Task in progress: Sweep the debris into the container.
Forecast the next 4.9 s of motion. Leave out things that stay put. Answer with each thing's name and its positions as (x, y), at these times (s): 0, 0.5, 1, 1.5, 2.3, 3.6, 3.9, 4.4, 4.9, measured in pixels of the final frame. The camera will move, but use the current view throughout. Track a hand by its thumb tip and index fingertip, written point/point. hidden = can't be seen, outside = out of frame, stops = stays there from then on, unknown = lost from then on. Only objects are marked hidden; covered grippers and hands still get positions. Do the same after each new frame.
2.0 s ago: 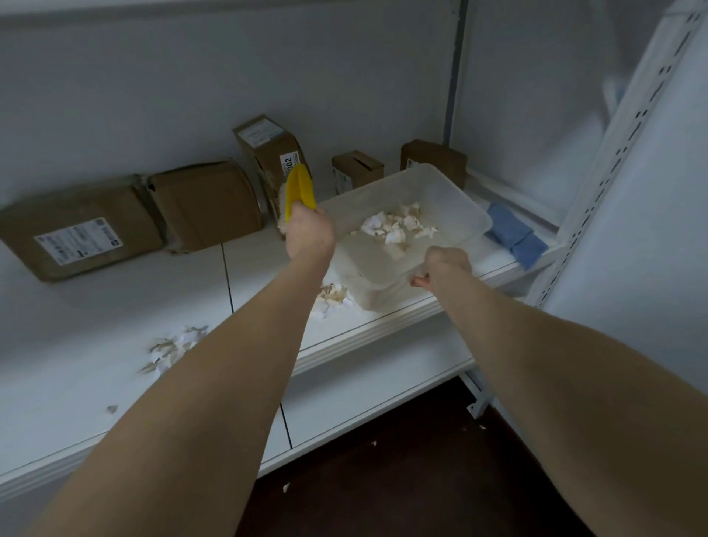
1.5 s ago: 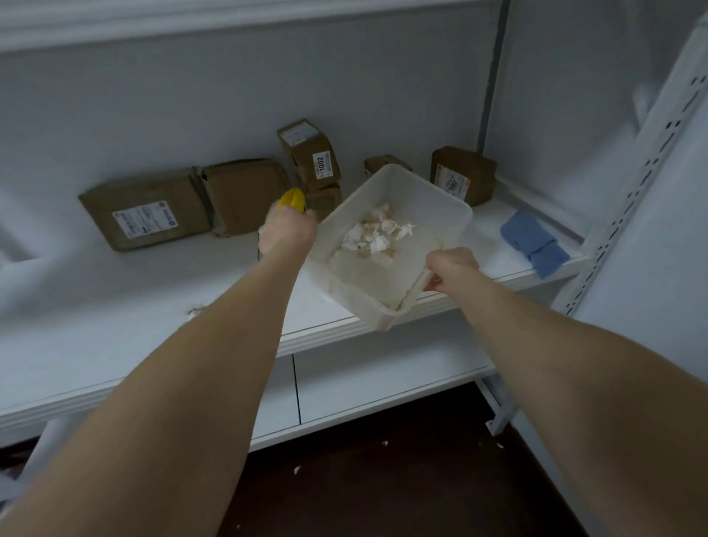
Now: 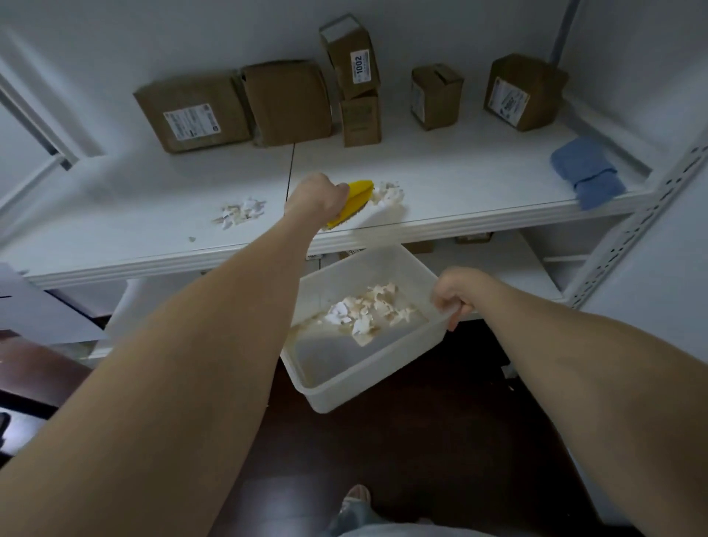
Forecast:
translucent plastic container: (365, 327) (357, 308) (369, 285) (379, 279) (383, 285) (390, 281) (392, 282) (389, 279) (358, 291)
yellow scrub brush: (350, 202) (329, 157) (353, 162) (385, 178) (371, 187) (396, 201) (407, 189) (416, 205) (354, 187)
pile of paper scraps: (386, 195) (386, 195) (386, 195) (393, 203) (397, 214) (404, 268) (406, 270) (403, 268) hidden
left hand: (339, 186)/(332, 210) (319, 171)/(321, 173) (340, 169)/(343, 169) (372, 175)/(373, 185) (362, 190)/(363, 197) (386, 200)/(384, 211) (392, 189)/(389, 200) (402, 201)/(394, 221) (340, 186)/(334, 202)
right hand: (439, 305)/(447, 301) (421, 306)/(430, 306) (421, 290)/(425, 293) (427, 282)/(432, 283) (431, 281)/(434, 284) (441, 276)/(441, 282) (439, 276)/(441, 283) (436, 275)/(435, 279) (404, 274)/(409, 287)

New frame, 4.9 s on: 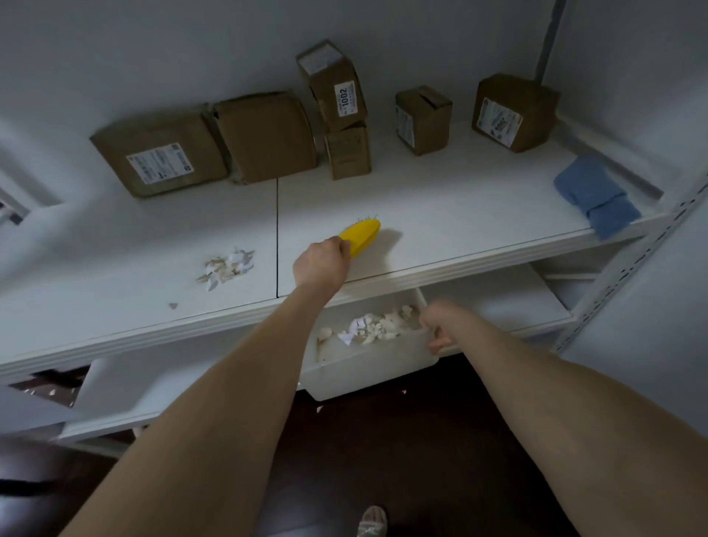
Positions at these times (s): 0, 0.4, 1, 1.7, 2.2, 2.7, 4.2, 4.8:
translucent plastic container: (368, 345) (312, 359) (249, 367) stops
yellow scrub brush: (357, 236) (283, 228) (175, 240) (183, 248) (210, 240) (214, 238) (178, 263) (196, 254)
pile of paper scraps: (226, 267) (226, 267) (226, 267) (226, 267) (241, 263) (242, 277) (235, 289) (239, 287)
left hand: (343, 236)/(336, 252) (267, 230)/(264, 245) (162, 246)/(170, 259) (181, 257)/(190, 262) (195, 247)/(203, 252) (194, 242)/(202, 250) (162, 276)/(172, 279) (183, 262)/(192, 275)
right hand: (418, 323)/(425, 335) (362, 338)/(370, 342) (301, 349)/(316, 354) (298, 349)/(309, 353) (297, 348)/(311, 348) (303, 351)/(316, 353) (298, 355)/(307, 357) (301, 353)/(313, 355)

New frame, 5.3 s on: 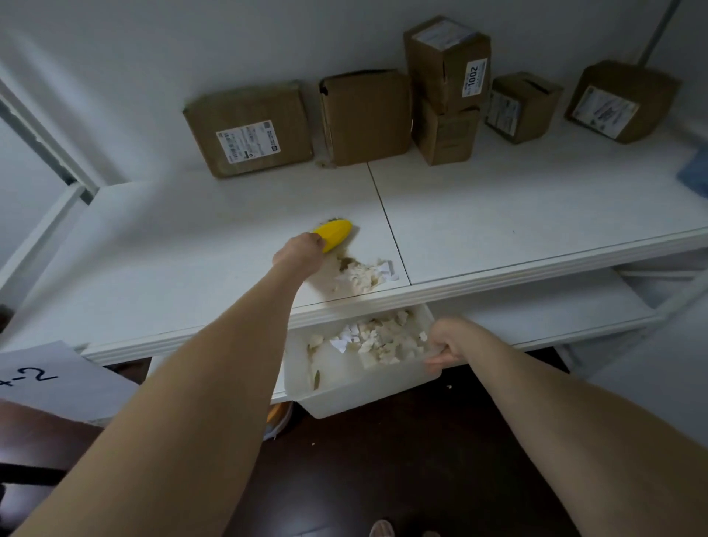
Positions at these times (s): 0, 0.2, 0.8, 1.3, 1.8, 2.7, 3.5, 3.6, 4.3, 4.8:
translucent plastic container: (362, 358) (361, 359) (366, 359) (377, 355) (366, 354) (362, 353) (366, 355) (366, 356) (367, 358) (359, 363)
yellow scrub brush: (331, 235) (345, 247) (381, 281) (376, 267) (342, 258) (358, 261) (384, 266) (359, 257) (371, 256) (347, 256)
pile of paper scraps: (364, 275) (362, 276) (411, 321) (401, 335) hidden hidden hidden hidden hidden hidden
left hand: (316, 239)/(314, 245) (331, 246)/(326, 258) (362, 276)/(350, 296) (361, 268)/(351, 290) (329, 261)/(325, 278) (346, 262)/(340, 287) (365, 260)/(357, 289) (349, 260)/(343, 280) (354, 253)/(346, 282) (333, 252)/(324, 278)
right hand: (429, 348)/(428, 355) (430, 351)/(429, 359) (435, 349)/(437, 357) (443, 346)/(443, 348) (427, 345)/(433, 353) (424, 345)/(426, 346) (424, 347)/(421, 347) (424, 341)/(421, 340) (432, 345)/(435, 353) (425, 347)/(427, 354)

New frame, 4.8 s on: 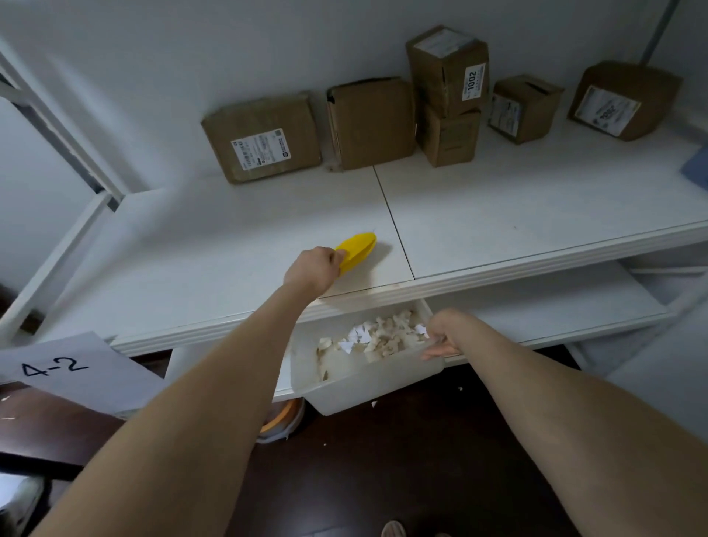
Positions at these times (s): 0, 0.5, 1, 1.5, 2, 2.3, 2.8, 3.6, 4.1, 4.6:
translucent plastic container: (366, 354) (367, 355) (366, 353) (365, 353) (362, 355) (365, 352) (370, 351) (384, 359) (397, 367) (426, 384)
yellow scrub brush: (353, 251) (366, 247) (383, 270) (372, 264) (370, 261) (338, 228) (390, 268) (409, 274) (413, 268) (461, 253)
left hand: (339, 248)/(331, 273) (352, 246)/(346, 272) (370, 255)/(355, 282) (357, 252)/(341, 279) (356, 253)/(344, 278) (326, 234)/(326, 244) (379, 270)/(370, 294) (392, 270)/(380, 296) (398, 260)/(390, 286) (445, 240)/(437, 265)
right hand: (429, 339)/(432, 346) (429, 344)/(432, 349) (434, 342)/(435, 351) (426, 341)/(418, 340) (421, 335)/(414, 328) (424, 336)/(418, 331) (433, 339)/(436, 337) (450, 343)/(454, 346) (470, 354)/(481, 362) (518, 375)/(519, 382)

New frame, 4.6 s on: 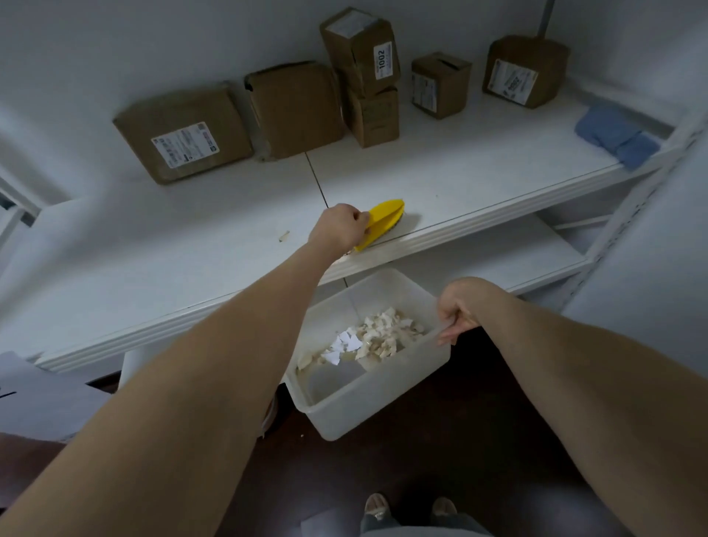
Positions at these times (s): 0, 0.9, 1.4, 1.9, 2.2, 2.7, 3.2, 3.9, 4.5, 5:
translucent plastic container: (370, 352) (413, 278) (412, 192) (415, 167) (432, 154) (433, 142) stops
yellow scrub brush: (379, 223) (447, 98) (423, 99) (402, 96) (402, 89) (361, 62) (322, 158) (343, 201) (345, 186) (345, 186)
left hand: (363, 212)/(359, 236) (433, 86)/(421, 118) (412, 89)/(404, 121) (389, 96)/(384, 117) (390, 88)/(388, 109) (358, 68)/(353, 84) (340, 165)/(330, 150) (332, 184)/(338, 185) (231, 203)/(217, 194) (235, 211)/(243, 216)
right hand: (448, 329)/(452, 336) (534, 250)/(518, 255) (506, 195)/(498, 213) (486, 146)/(486, 143) (496, 125)/(497, 129) (493, 120)/(516, 124) (389, 112)/(390, 110) (309, 143)/(302, 145) (287, 206)/(286, 208) (285, 205)/(279, 204)

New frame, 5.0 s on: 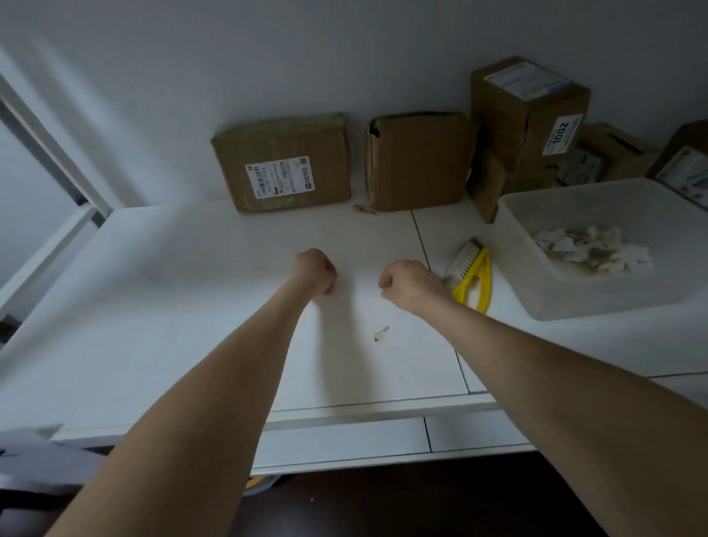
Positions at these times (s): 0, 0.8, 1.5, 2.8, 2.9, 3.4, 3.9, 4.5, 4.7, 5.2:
translucent plastic container: (603, 249) (603, 249) (603, 249) (629, 254) (630, 253) (596, 253) (460, 255) (472, 248) stops
left hand: (324, 276)/(332, 286) (361, 311)/(361, 311) (541, 202)/(545, 208) (526, 239)/(531, 256) (529, 239)/(535, 253) (505, 235)/(505, 244) (372, 234)/(369, 230) (527, 195)/(515, 203) (599, 205)/(586, 209) outside
right hand: (389, 288)/(380, 282) (383, 325)/(401, 329) (575, 204)/(564, 209) (536, 265)/(532, 254) (536, 262)/(533, 251) (513, 253)/(501, 251) (516, 210)/(505, 209) (575, 216)/(577, 206) (631, 222)/(630, 207) outside

